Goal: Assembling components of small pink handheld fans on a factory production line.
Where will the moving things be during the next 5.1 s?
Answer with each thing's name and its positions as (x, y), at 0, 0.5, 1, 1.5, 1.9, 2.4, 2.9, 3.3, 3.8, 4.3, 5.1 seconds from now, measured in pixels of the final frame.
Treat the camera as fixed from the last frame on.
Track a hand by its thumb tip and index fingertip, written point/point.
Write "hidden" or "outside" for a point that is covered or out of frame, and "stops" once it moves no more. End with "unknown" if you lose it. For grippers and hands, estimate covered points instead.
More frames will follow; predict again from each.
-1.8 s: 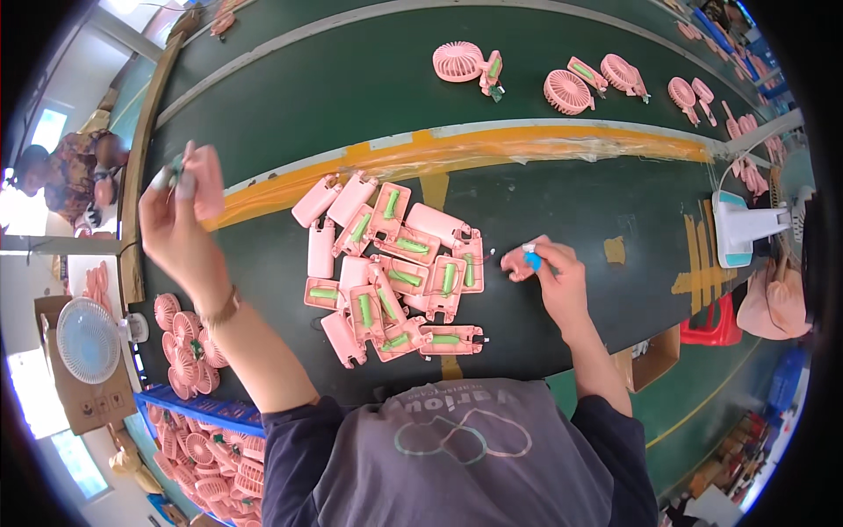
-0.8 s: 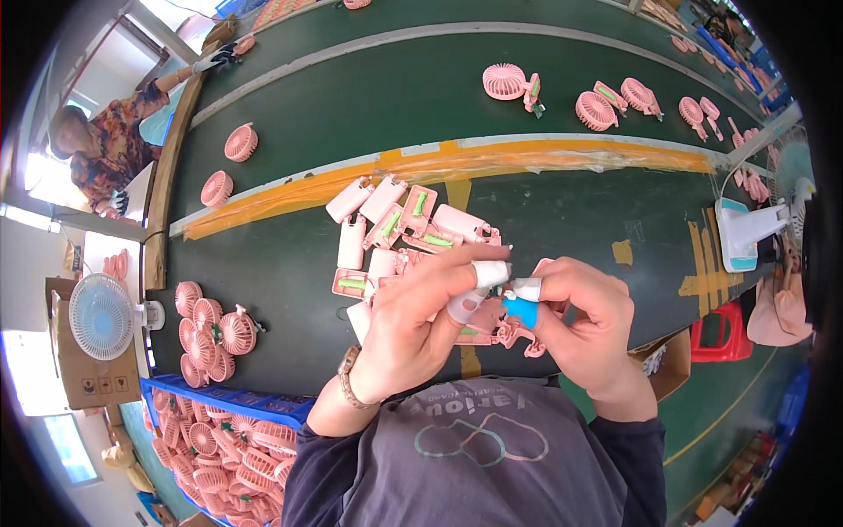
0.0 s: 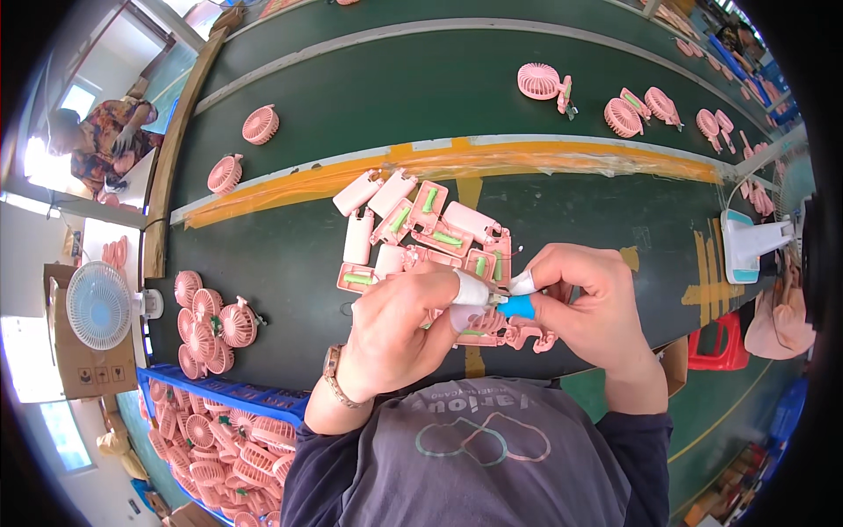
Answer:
pink round fan head: (472, 311) (451, 306) (443, 304) (446, 305) (456, 315) (458, 307) (447, 164) (512, 86) stops
pink handle shell with battery: (535, 323) (555, 266) (554, 245) (516, 303) (528, 275) (515, 309) (501, 136) (552, 72) stops
pink round fan head: (261, 125) (261, 125) (261, 125) (261, 125) (261, 125) (261, 125) (261, 125) (323, 89) (311, 198) (306, 208) (477, 328)
pink handle shell with battery: (498, 260) (498, 260) (498, 260) (498, 260) (498, 260) (498, 260) (498, 260) (498, 260) (511, 271) (582, 259) (530, 309)
left hand: (466, 301)/(464, 288) (446, 293)/(450, 279) (444, 280)/(440, 260) (435, 289)/(442, 272) (451, 292)/(451, 281) (451, 278)/(450, 273) (465, 94)/(466, 93) (359, 101)/(337, 80) (334, 212)/(320, 181) (326, 170)/(315, 167) (474, 278)/(471, 254)
right hand: (524, 297)/(524, 290) (517, 287)/(517, 285) (501, 289)/(489, 272) (492, 280)/(489, 268) (502, 284)/(503, 283) (484, 267)/(495, 264) (498, 99)/(495, 92) (523, 262)/(527, 244) (535, 249)/(530, 244) (600, 245)/(595, 237) (529, 278)/(529, 267)

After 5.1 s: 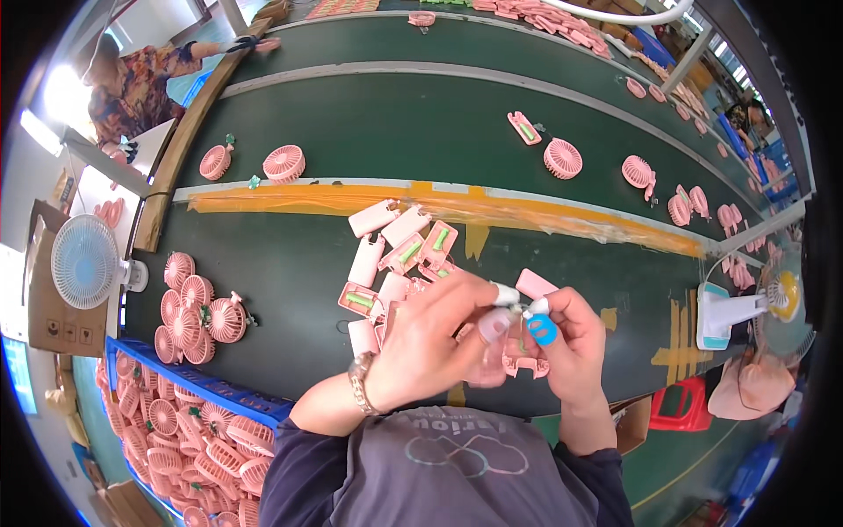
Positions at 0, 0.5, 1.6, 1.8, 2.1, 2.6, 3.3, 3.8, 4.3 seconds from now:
pink round fan head: (485, 358) (464, 286) hidden hidden (450, 288) (502, 141) stops
pink handle shell with battery: (526, 349) (517, 358) (522, 334) (514, 348) (496, 285) (502, 115) stops
pink round fan head: (283, 162) (283, 162) (283, 162) (283, 162) (283, 162) (283, 162) (325, 172) (602, 391) (634, 500)
pink handle shell with battery: (536, 285) (536, 285) (536, 285) (536, 285) (536, 286) (537, 289) (566, 291) (550, 362) (575, 438)
left hand: (488, 315)/(490, 295) (470, 336)/(498, 329) (476, 337)/(479, 325) (478, 326)/(475, 317) (486, 248)/(482, 242) (413, 136)/(409, 118) (288, 144)/(284, 134) (474, 227)/(464, 211) (571, 392)/(583, 374)
right hand: (533, 322)/(533, 313) (521, 330)/(519, 323) (522, 329)/(526, 326) (504, 317)/(512, 314) (502, 242)/(503, 247) (543, 303)/(547, 276) (545, 317)/(540, 309) (547, 324)/(544, 321) (570, 400)/(562, 392)

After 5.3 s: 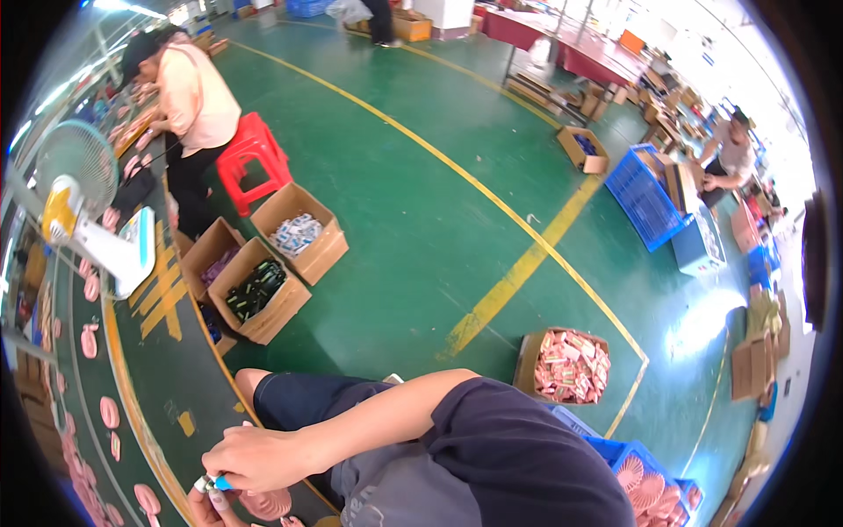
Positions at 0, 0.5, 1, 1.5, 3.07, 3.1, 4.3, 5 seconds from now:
pink round fan head: (266, 501) (238, 463) (223, 443) (253, 420) (153, 508) stops
pink handle shell with battery: hidden hidden hidden (304, 400) (141, 470) stops
pink handle shell with battery: hidden hidden hidden hidden outside (267, 524) outside outside
left hand: (216, 489)/(207, 477) (195, 439)/(193, 429) (182, 409)/(178, 406) (195, 416)/(183, 397) outside outside outside outside
right hand: (226, 478)/(228, 473) (219, 422)/(219, 418) (201, 396)/(205, 390) (207, 386)/(202, 384) (272, 517)/(262, 521) (262, 509)/(255, 512) outside outside

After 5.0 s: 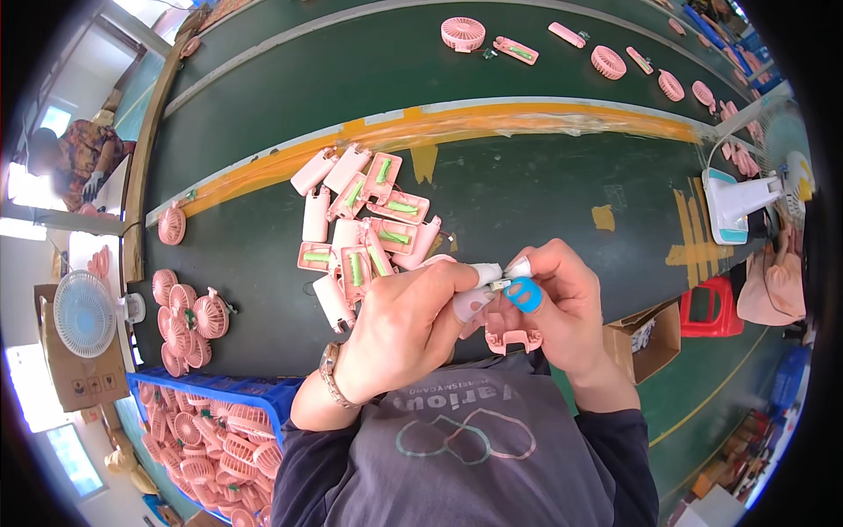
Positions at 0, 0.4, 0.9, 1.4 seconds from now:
pink round fan head: (437, 267) (387, 233) (401, 172) (447, 249)
pink handle shell with battery: (511, 327) (495, 317) (483, 295) (466, 298)
left hand: (466, 294)/(470, 278) (456, 284)/(453, 276) (446, 265)/(450, 248) (414, 280)/(422, 263)
right hand: (514, 285)/(516, 280) (501, 275)/(504, 268) (497, 250)/(496, 247) (464, 269)/(468, 261)

